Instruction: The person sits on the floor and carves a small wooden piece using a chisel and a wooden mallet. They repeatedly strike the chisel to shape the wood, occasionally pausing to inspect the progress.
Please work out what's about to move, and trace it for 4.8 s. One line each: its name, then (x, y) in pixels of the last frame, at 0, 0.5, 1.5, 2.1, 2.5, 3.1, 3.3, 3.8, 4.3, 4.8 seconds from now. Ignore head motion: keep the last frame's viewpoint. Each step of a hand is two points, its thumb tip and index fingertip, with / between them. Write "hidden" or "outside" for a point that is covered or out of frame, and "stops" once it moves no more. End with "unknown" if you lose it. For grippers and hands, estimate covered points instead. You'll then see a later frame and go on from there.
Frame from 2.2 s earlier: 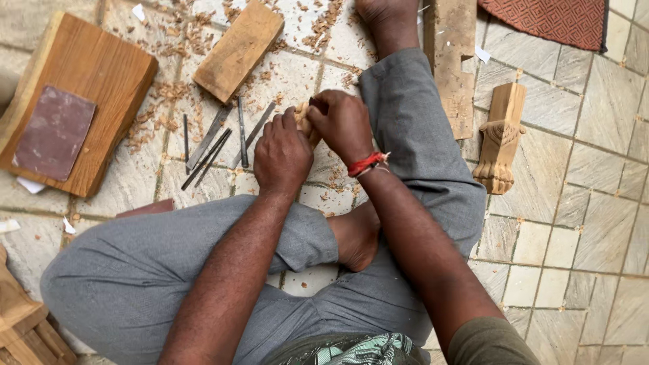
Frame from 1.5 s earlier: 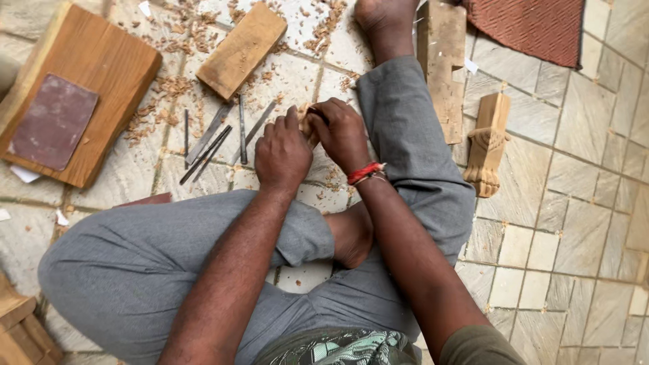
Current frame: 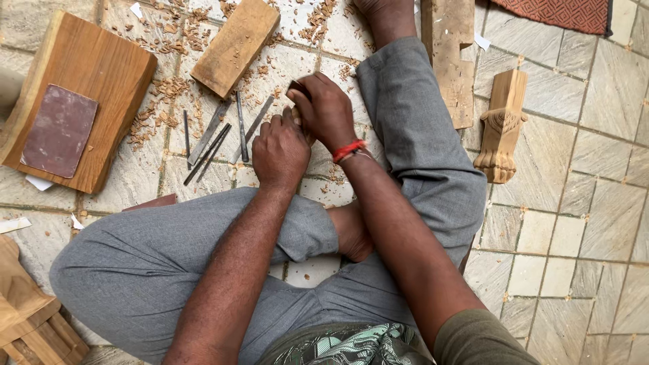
carved wooden lion-paw leg: (300, 122) (312, 120) (309, 121) (311, 130) (311, 125) stops
small folded dark sandpaper piece: (298, 88) (299, 86) (301, 82) hidden hidden (316, 87) (311, 81) (317, 80) (322, 80) (313, 82)
right hand: (288, 91)/(295, 88) (310, 96)/(317, 89) (302, 83)/(306, 86) (309, 104)/(311, 103) (315, 87)/(313, 94) (309, 83)/(309, 85) (296, 82)/(299, 80) (305, 81)/(311, 82) (307, 81)/(312, 82) (302, 81)/(309, 79)

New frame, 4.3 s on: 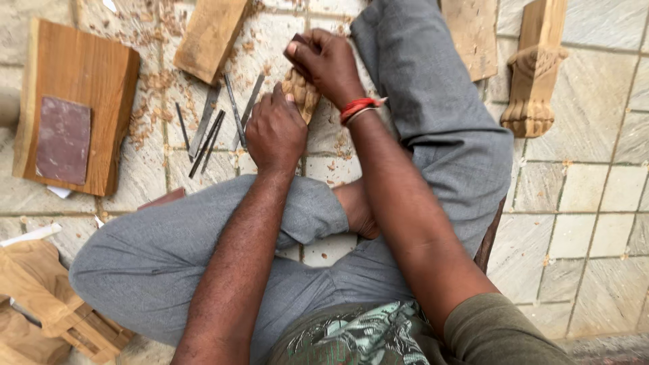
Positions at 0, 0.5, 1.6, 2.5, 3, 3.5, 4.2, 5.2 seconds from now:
carved wooden lion-paw leg: (300, 96) (299, 95) (303, 99) (301, 99) (302, 100) (303, 100) (314, 111) (257, 130)
small folded dark sandpaper piece: (301, 43) (291, 46) (290, 61) (282, 64) hidden hidden (393, 113) (333, 104)
left hand: (287, 96)/(272, 81) (290, 99)/(276, 85) (292, 94)/(278, 84) (290, 92)/(276, 79) (295, 93)/(283, 92) (291, 93)/(281, 82) (312, 136)/(292, 94) (297, 133)/(297, 81)
right hand: (283, 48)/(291, 46) (277, 48)/(287, 44) (286, 66)/(291, 61) (285, 65)/(290, 62) (291, 69)/(291, 69) (288, 61)/(293, 59) (394, 121)/(392, 102) (330, 112)/(336, 112)

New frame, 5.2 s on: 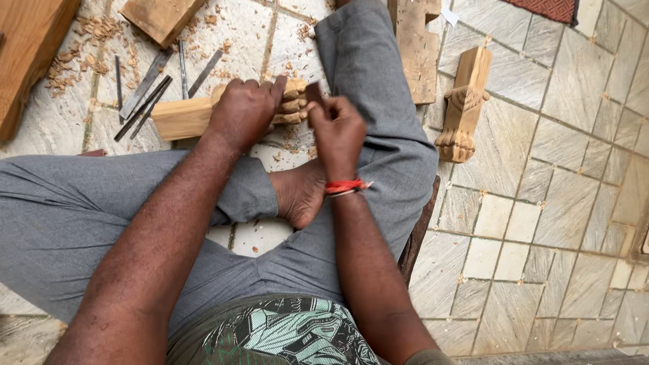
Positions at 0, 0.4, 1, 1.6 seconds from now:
small folded dark sandpaper piece: (314, 95) (308, 92) (324, 94) (314, 81)
left hand: (270, 121)/(280, 68) (272, 125)/(281, 71) (276, 131)/(281, 73) (281, 128)/(289, 83)
right hand: (311, 102)/(316, 104) (309, 99)/(314, 101) (323, 100)/(332, 98) (312, 85)/(320, 89)

